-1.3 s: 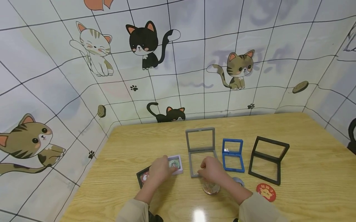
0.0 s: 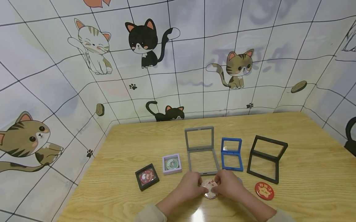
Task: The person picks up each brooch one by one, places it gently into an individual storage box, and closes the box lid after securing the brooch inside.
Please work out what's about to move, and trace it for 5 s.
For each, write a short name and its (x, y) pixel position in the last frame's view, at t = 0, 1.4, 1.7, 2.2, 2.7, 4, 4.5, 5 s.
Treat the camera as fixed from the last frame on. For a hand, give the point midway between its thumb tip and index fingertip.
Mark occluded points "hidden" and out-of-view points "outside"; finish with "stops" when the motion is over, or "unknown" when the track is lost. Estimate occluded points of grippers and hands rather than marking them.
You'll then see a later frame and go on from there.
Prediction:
round white and pink brooch: (210, 188) (207, 184) (205, 178) (205, 168) (204, 162) stops
left hand: (206, 190) (204, 183) (202, 178) (201, 167) (201, 159) stops
right hand: (217, 189) (214, 183) (212, 178) (211, 168) (212, 162) stops

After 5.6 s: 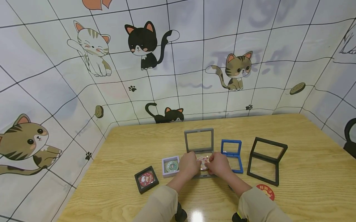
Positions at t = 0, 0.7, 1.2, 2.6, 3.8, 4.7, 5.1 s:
gray hinged storage box: (201, 155) (201, 155) (201, 155) (201, 156) (203, 162) stops
left hand: (200, 163) (199, 163) (189, 154) (190, 139) (194, 150) (196, 161) (197, 166)
right hand: (210, 165) (210, 166) (215, 170) (217, 177) stops

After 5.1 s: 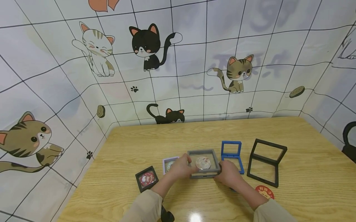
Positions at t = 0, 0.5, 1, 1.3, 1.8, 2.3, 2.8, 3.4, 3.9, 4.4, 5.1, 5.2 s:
left hand: (197, 166) (197, 169) (197, 170) (198, 170) (199, 172) (198, 172) (198, 171) (201, 171) (225, 183) (232, 186) (235, 188) (235, 188)
right hand: (219, 177) (219, 177) (220, 176) (220, 177) (220, 176) (220, 176) (221, 178) (228, 169) (240, 176) (240, 181) (240, 185) (240, 186)

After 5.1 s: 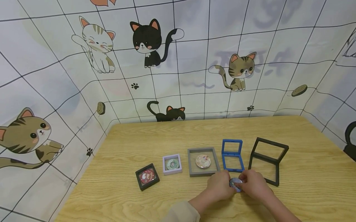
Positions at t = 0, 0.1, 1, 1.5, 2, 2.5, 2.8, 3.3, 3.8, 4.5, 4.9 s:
round blue brooch: (236, 184) (237, 184) (236, 180) (235, 165) (233, 160) stops
left hand: (235, 187) (236, 187) (235, 178) (234, 163) (232, 158) (231, 159) (231, 161) stops
right hand: (240, 184) (241, 185) (243, 181) (242, 167) (239, 163) (239, 163) (240, 164) stops

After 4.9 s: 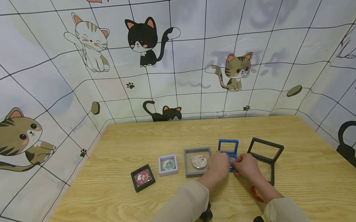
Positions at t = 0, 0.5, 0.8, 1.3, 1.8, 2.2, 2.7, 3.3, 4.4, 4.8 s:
left hand: (227, 163) (226, 163) (225, 161) (222, 148) (226, 144) (226, 145) (228, 149) (226, 154) (224, 162) (225, 163)
right hand: (236, 166) (237, 165) (239, 165) (239, 169) (239, 172) stops

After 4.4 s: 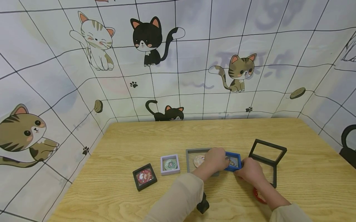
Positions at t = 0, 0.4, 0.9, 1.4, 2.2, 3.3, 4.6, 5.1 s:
round red brooch with yellow star: (260, 195) (260, 195) (260, 195) (260, 195) (260, 195) (262, 194) (260, 190) (259, 186)
right hand: (241, 173) (241, 174) (241, 174) (242, 175) (248, 168) (267, 193) (265, 190) (266, 186)

